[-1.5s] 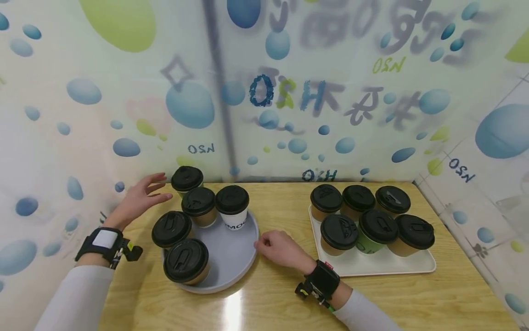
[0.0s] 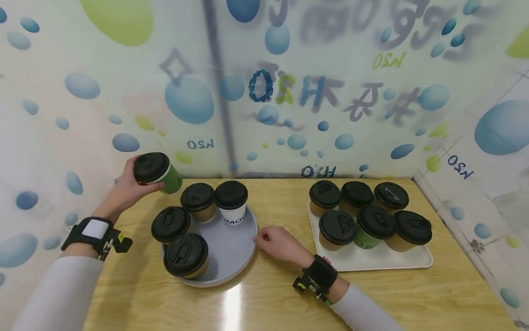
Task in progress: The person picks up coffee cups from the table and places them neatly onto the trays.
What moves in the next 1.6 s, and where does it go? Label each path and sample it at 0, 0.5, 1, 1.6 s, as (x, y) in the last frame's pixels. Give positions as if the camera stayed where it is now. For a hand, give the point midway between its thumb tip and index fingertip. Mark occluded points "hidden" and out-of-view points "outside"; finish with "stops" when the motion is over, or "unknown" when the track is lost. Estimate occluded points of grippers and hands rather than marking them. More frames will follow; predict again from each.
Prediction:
green coffee cup with black lid: (158, 172) (148, 169) (169, 184) (212, 214)
left hand: (148, 169) (138, 166) (156, 180) (206, 211)

